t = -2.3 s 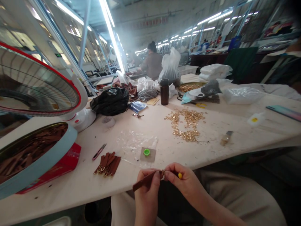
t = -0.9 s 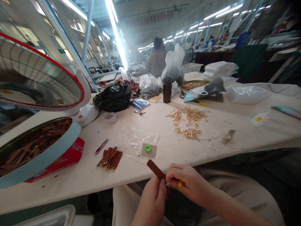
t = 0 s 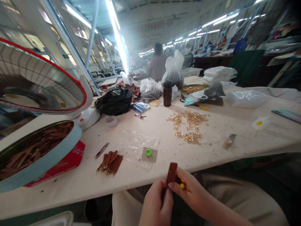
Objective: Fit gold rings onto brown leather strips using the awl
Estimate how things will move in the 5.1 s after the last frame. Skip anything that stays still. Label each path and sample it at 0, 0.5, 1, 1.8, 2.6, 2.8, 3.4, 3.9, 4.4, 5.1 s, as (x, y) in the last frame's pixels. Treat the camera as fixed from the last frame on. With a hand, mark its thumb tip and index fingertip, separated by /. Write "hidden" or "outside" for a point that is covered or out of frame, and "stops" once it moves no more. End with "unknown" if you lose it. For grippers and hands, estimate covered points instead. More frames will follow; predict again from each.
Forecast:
yellow-handled awl: (182, 186) (184, 189) (182, 188) (178, 177) (159, 143) (157, 143) (169, 141) (179, 155) (181, 161) (178, 173)
brown leather strip: (172, 174) (172, 171) (174, 171) (167, 168) (140, 158) (139, 158) (143, 155) (153, 156) (154, 159) (164, 166)
gold ring: hidden hidden hidden hidden hidden hidden (142, 165) (151, 167) (152, 172) hidden
left hand: (170, 188)/(175, 193) (171, 195)/(175, 201) (169, 186)/(172, 187) (164, 179)/(166, 183) (137, 166)/(139, 173) (136, 165)/(138, 172) (143, 164)/(144, 170) (152, 168)/(153, 176) (154, 172)/(155, 180) (162, 176)/(161, 186)
right hand: (169, 183)/(169, 185) (168, 185)/(163, 187) (168, 180)/(168, 184) (165, 173)/(165, 179) (153, 138)/(152, 144) (151, 139)/(150, 145) (177, 128)/(170, 136) (191, 137)/(180, 147) (192, 145)/(181, 156) (164, 168)/(168, 181)

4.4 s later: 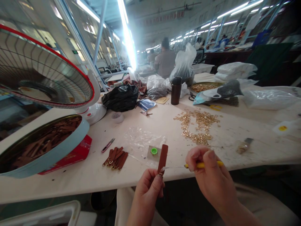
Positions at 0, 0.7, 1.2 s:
yellow-handled awl: (195, 166) (189, 177) (192, 184)
brown leather strip: (163, 159) (174, 168) (181, 171)
left hand: (163, 173)/(163, 181) (171, 179)/(169, 188) (177, 186)/(172, 193)
right hand: (210, 150)/(195, 160) (174, 171)/(177, 185) (175, 183)/(173, 186)

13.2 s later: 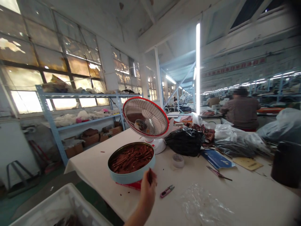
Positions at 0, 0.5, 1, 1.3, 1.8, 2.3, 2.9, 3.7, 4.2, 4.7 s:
bundle of brown leather strips: (150, 177) (162, 206) outside outside outside outside outside outside outside outside
left hand: (153, 172)/(154, 175) (169, 202)/(166, 203) outside outside outside outside outside outside unknown

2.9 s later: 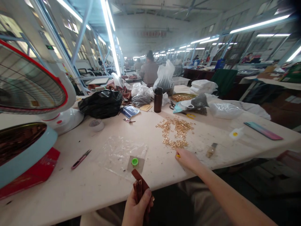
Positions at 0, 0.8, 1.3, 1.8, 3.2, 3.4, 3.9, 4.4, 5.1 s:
yellow-handled awl: (178, 156) (167, 216) (168, 212) (170, 208) (176, 208) (176, 209) (177, 208) (176, 207) (173, 170)
bundle of brown leather strips: (139, 192) (142, 194) (143, 201) (141, 200) (152, 212) (156, 212) (154, 208) (154, 207) (136, 193)
brown leather strip: (140, 180) (145, 180) (145, 187) (142, 184) (154, 190) (160, 194) (166, 186) (166, 186) (146, 176)
gold ring: hidden hidden hidden (157, 196) (164, 208) hidden hidden hidden hidden
left hand: (151, 188)/(148, 193) (156, 194)/(153, 194) (157, 200)/(150, 199) (155, 196)/(151, 199) (159, 210)/(161, 218) (162, 213)/(164, 216) (163, 206)/(161, 213) (165, 202)/(162, 209) (145, 186)/(145, 194)
right hand: (177, 156)/(177, 157) (164, 201)/(161, 210) unknown

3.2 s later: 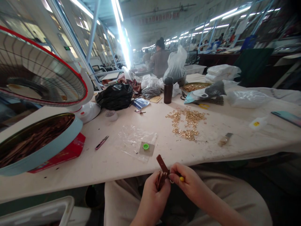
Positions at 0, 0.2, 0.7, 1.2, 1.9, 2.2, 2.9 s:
yellow-handled awl: (182, 180) (182, 180) (182, 178) (181, 178) (180, 151) (159, 139) (155, 137)
bundle of brown leather strips: (160, 181) (164, 181) (162, 178) (162, 177) (147, 167) (134, 160) (131, 158)
brown leather strip: (163, 165) (168, 168) (173, 163) (173, 163) (156, 155) (141, 150) (138, 148)
left hand: (167, 180)/(168, 185) (169, 182)/(171, 184) (170, 177)/(168, 181) (171, 174)/(169, 180) (155, 162)/(154, 168) (141, 157)/(141, 162) (137, 155)/(138, 160)
right hand: (169, 175)/(172, 180) (169, 175)/(169, 177) (170, 172)/(168, 175) (168, 170)/(165, 172) (182, 139)/(176, 148) (158, 130)/(156, 138) (151, 131)/(150, 138)

